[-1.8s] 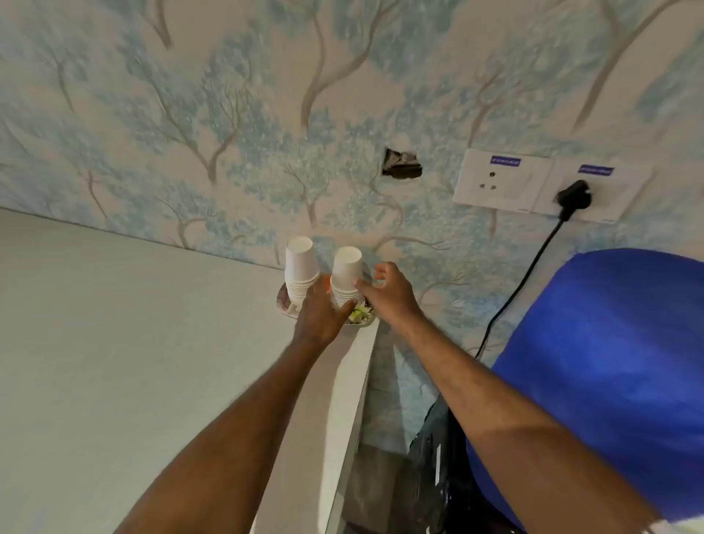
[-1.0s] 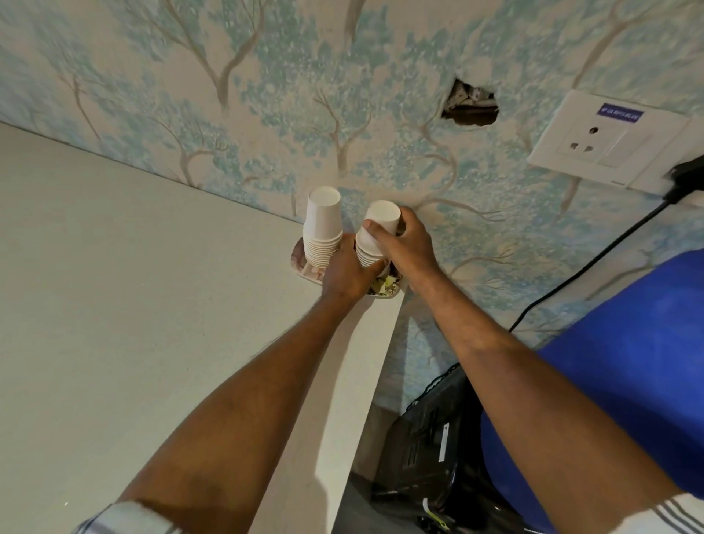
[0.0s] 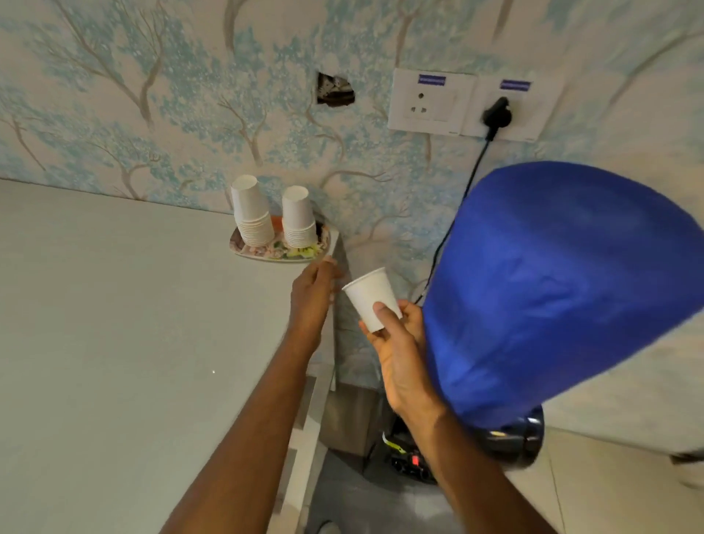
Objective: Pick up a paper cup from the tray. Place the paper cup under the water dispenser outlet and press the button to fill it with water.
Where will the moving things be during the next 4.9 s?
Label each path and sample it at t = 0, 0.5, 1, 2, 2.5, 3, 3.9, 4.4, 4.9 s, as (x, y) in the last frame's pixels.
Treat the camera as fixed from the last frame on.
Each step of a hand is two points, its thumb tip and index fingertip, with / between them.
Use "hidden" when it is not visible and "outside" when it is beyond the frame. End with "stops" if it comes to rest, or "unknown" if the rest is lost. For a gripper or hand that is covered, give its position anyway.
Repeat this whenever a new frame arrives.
white paper cup: (373, 299) (467, 461) (485, 529) (439, 480) (430, 475) stops
left hand: (330, 260)/(343, 267) (438, 428)/(435, 429) (449, 481)/(435, 466) (418, 453)/(405, 418) (416, 455)/(403, 419) (417, 456)/(404, 419) (419, 465)/(412, 427) stops
right hand: (374, 309)/(385, 303) (475, 482)/(482, 474) outside/(478, 511) (424, 493)/(444, 474) (417, 482)/(436, 466) (442, 493)/(449, 492) (447, 474)/(467, 471) (436, 491)/(452, 475) (442, 502)/(454, 468)

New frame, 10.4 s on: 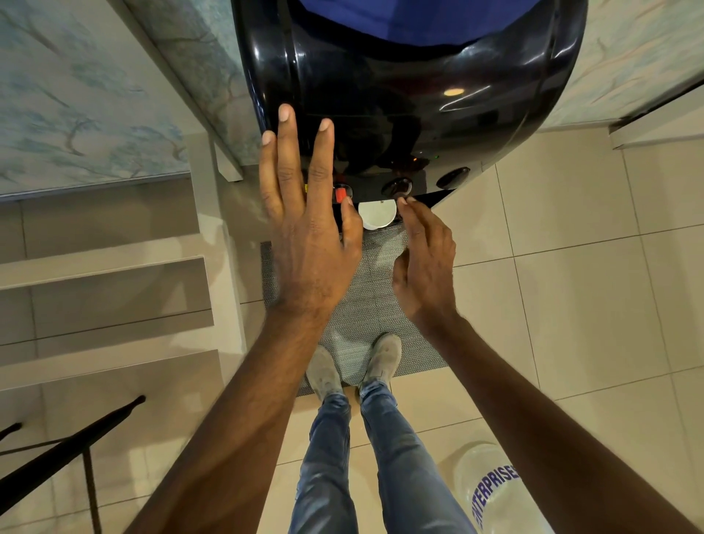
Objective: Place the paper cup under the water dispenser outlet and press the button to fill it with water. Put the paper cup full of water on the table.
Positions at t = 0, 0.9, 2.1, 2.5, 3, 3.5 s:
white paper cup: (377, 214) (376, 215) (402, 252) (337, 131) hidden hidden
left hand: (335, 190)/(307, 124) (326, 194)/(306, 135) (302, 188)/(248, 90) unknown
right hand: (412, 258)/(408, 203) (355, 227)/(385, 204) (379, 277)/(413, 230) (279, 232)/(337, 54) unknown

